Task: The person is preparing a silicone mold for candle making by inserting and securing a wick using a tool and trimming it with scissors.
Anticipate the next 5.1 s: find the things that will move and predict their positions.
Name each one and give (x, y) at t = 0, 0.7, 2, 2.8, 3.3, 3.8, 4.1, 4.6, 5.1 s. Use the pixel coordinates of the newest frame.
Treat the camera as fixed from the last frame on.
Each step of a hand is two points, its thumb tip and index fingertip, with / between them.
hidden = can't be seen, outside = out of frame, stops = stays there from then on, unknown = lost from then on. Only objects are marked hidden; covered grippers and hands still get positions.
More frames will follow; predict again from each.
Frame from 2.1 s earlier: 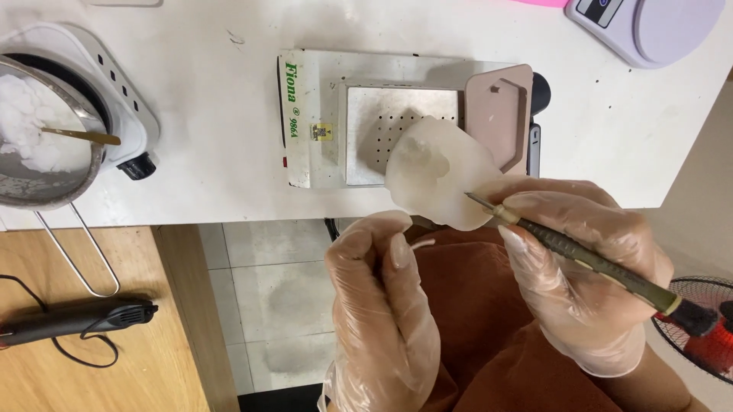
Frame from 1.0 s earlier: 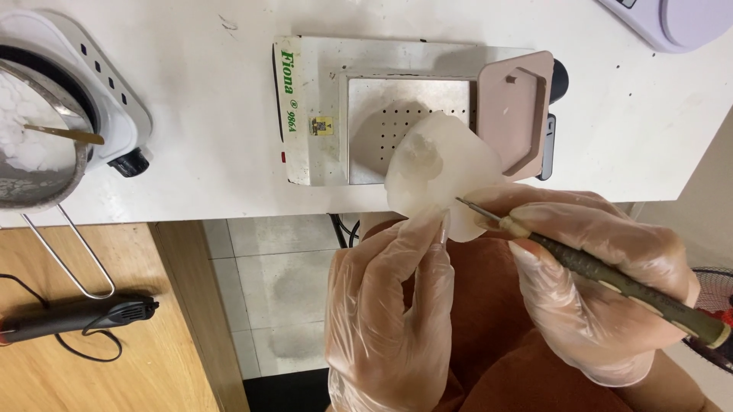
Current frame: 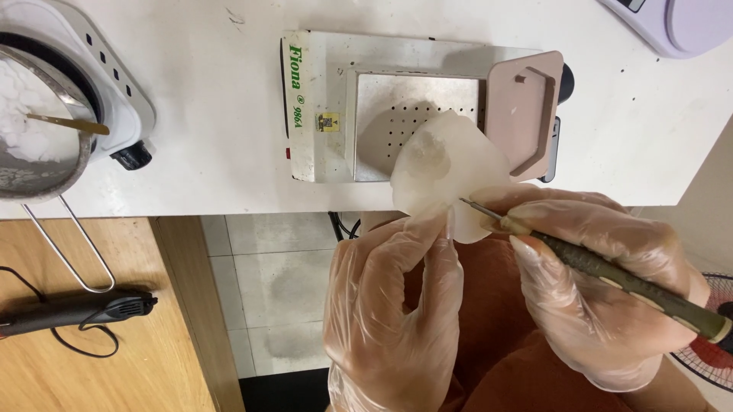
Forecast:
precision screwdriver: (605, 274) (594, 277) (602, 262) (591, 268) (605, 257) (599, 264) (596, 259) (596, 264) (589, 281)
right hand: (520, 230)/(556, 210) (512, 247)/(548, 222) (532, 226)/(538, 220) (513, 227)/(551, 210) (540, 228)/(562, 220) (532, 229)/(547, 207) (533, 225)/(561, 206) (521, 216)/(524, 214) (504, 222)/(512, 214)

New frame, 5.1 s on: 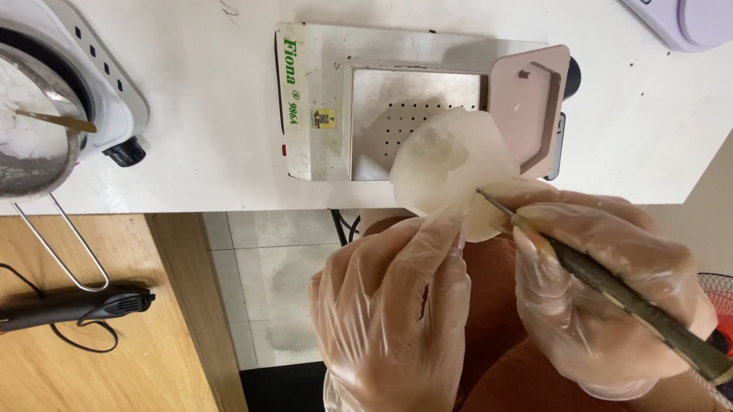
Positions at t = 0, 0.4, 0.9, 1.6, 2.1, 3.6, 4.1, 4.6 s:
translucent silicone mold: (451, 168) (450, 172) (452, 173) (455, 174) (456, 174) (452, 172) (456, 171) (474, 173)
precision screwdriver: (609, 288) (600, 301) (618, 297) (612, 311) (628, 284) (597, 299) (606, 302) (674, 267)
white candle wick: (464, 231) (464, 234) (466, 233) (466, 235) (465, 237) (462, 238) (400, 240) (443, 241)
left hand: (460, 250)/(449, 212) (467, 252)/(452, 217) (460, 259)/(449, 223) (460, 258)/(450, 226) (459, 261)/(453, 218) (456, 262)/(449, 211) (472, 232)/(460, 209) (498, 246)/(483, 194)
right hand: (520, 225)/(528, 215) (495, 245)/(502, 221) (545, 257)/(579, 235) (530, 269)/(544, 243) (570, 250)/(566, 235) (491, 239)/(503, 210) (509, 241)/(526, 220) (587, 230)/(614, 221)

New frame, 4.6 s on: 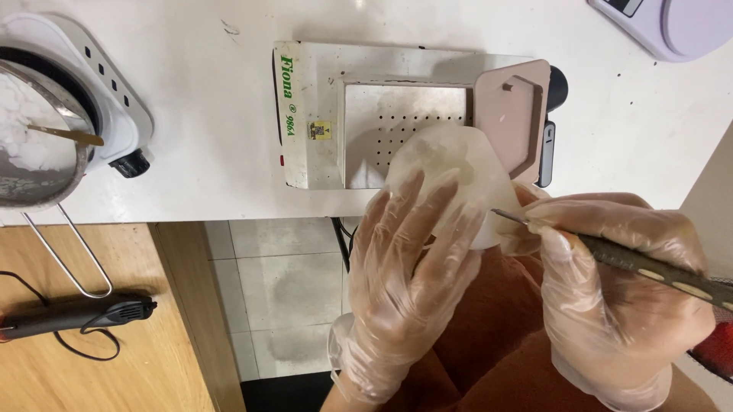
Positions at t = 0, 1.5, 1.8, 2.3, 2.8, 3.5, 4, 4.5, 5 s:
translucent silicone mold: (451, 183) (455, 173) (455, 170) (456, 168) (451, 173) (452, 178) (452, 176) (458, 188) (449, 211)
precision screwdriver: (630, 261) (621, 284) (617, 278) (607, 292) (598, 283) (636, 258) (616, 262) (632, 209) (549, 178)
left hand: (480, 250)/(459, 203) (466, 239)/(475, 211) (463, 235)/(475, 208) (462, 236)/(475, 205) (470, 235)/(474, 215) (463, 221)/(466, 199) (467, 224)/(470, 205) (484, 250)/(465, 226) (428, 246)/(420, 239)
right hand: (552, 231)/(578, 222) (558, 265)/(555, 220) (563, 243)/(554, 209) (543, 250)/(567, 228) (492, 221)/(527, 206) (602, 246)/(568, 207) (567, 222)/(563, 211) (605, 195)/(578, 197) (588, 209)/(556, 201)

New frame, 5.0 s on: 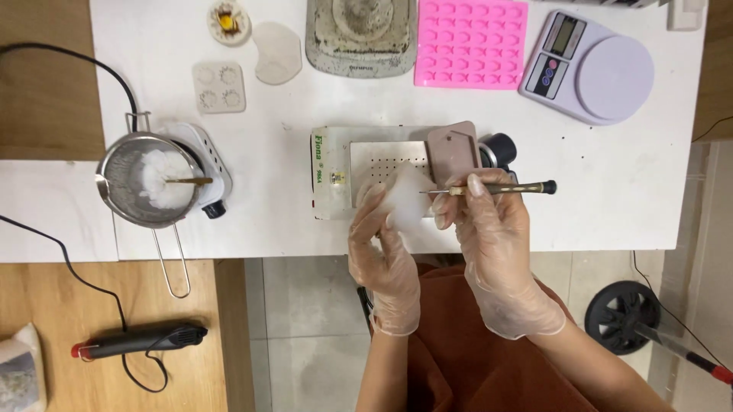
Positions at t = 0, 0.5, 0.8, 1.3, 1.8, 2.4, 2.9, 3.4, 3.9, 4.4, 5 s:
translucent silicone mold: (405, 198) (399, 198) (389, 212) (379, 173) (379, 162) stops
precision screwdriver: (493, 189) (597, 154) (533, 163) (538, 157) stops
black-handled scissors: hidden outside outside outside outside outside (671, 6) (727, 309) (713, 340) outside outside
left hand: (391, 217)/(385, 212) (387, 218)/(377, 213) (379, 232)/(366, 226) (402, 183)/(411, 183) (359, 212)/(361, 219) (400, 180)/(407, 180) (476, 106)/(481, 113) outside outside outside outside
right hand: (477, 185)/(462, 184) (548, 156)/(548, 173) (507, 167)/(516, 172) (525, 156)/(532, 155) outside outside (663, 34)/(651, 42) (603, 296)/(612, 251) (582, 308)/(575, 279) (644, 334)/(617, 293) outside/(625, 335)

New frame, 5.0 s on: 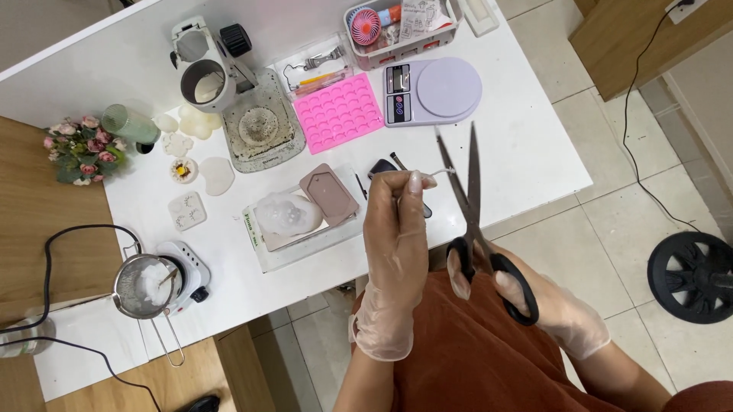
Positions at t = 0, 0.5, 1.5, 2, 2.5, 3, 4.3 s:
white candle wick: (440, 173) (445, 184) (434, 205) hidden hidden hidden hidden
black-handled scissors: (474, 231) (466, 235) (459, 242) (472, 248) (474, 251) (469, 251) (465, 245)
left hand: (413, 184)/(424, 182) (436, 192)/(433, 196) (429, 194)/(425, 204) (442, 215)/(442, 217) (444, 217)/(445, 216) (439, 214)/(439, 215) (433, 214)/(434, 213)
right hand: (501, 277)/(451, 269) (478, 282)/(452, 272) (488, 277)/(472, 294) (522, 291)/(481, 309) (525, 286)/(490, 311) (504, 281)/(488, 309) (494, 268)/(479, 300)

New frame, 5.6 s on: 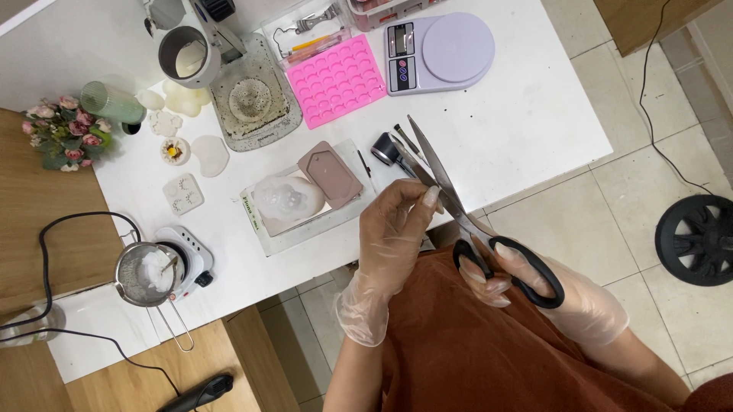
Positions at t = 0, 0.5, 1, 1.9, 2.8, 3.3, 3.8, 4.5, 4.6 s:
white candle wick: (441, 204) (439, 213) (430, 210) hidden hidden (368, 143) (371, 211) (363, 201) (366, 212)
black-handled scissors: (467, 223) (488, 207) (515, 197) (453, 5) outside stops
left hand: (434, 198)/(438, 197) (433, 209)/(441, 211) (416, 205)/(427, 222) (339, 77)/(349, 81) (336, 88)/(344, 87) (355, 138)/(354, 129) (333, 180)/(349, 172) (336, 210)/(349, 184) (334, 212)/(342, 194)
right hand: (495, 243)/(484, 286) (529, 247)/(491, 278) (567, 242)/(503, 261) (471, 22)/(478, 10) (361, 42)/(357, 59) (382, 160)/(374, 165) (383, 222)/(390, 219) (415, 228)/(410, 240) (407, 230)/(403, 244)

